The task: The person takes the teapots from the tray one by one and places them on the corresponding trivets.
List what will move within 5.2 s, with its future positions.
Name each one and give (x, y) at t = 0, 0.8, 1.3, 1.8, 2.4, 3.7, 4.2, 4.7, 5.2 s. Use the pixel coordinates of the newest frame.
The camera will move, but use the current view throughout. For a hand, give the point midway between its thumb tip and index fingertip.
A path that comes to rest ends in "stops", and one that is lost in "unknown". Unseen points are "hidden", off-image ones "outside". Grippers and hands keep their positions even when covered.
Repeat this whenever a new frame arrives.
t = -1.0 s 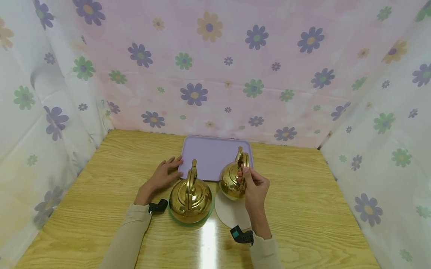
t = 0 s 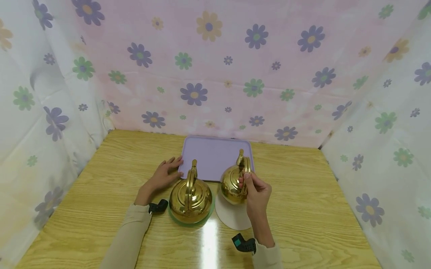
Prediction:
small gold teapot: (235, 184) (235, 188) (236, 192) (238, 196) (237, 199) (236, 202) stops
right hand: (240, 171) (240, 178) (241, 181) (242, 186) (241, 190) (240, 193) (240, 193) (241, 193) (244, 195)

